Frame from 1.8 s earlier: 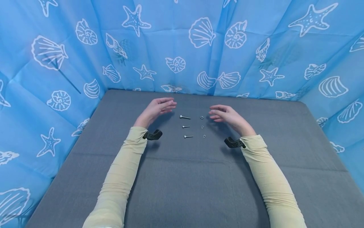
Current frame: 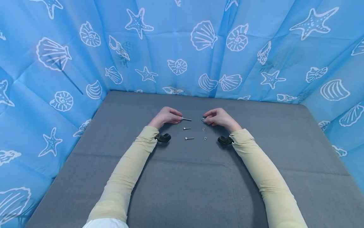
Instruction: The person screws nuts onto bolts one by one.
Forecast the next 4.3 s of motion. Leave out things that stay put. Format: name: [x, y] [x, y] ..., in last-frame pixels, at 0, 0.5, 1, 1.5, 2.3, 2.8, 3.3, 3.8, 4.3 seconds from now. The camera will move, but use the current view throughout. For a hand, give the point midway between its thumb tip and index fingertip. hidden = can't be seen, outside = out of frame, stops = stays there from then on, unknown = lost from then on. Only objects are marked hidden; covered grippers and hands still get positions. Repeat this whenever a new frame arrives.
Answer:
long silver hex bolt: [187, 120] [187, 120] [187, 119] [187, 119] [187, 117] [195, 116] stops
left hand: [186, 117] [187, 118] [186, 119] [187, 119] [187, 117] [193, 116] [196, 116] stops

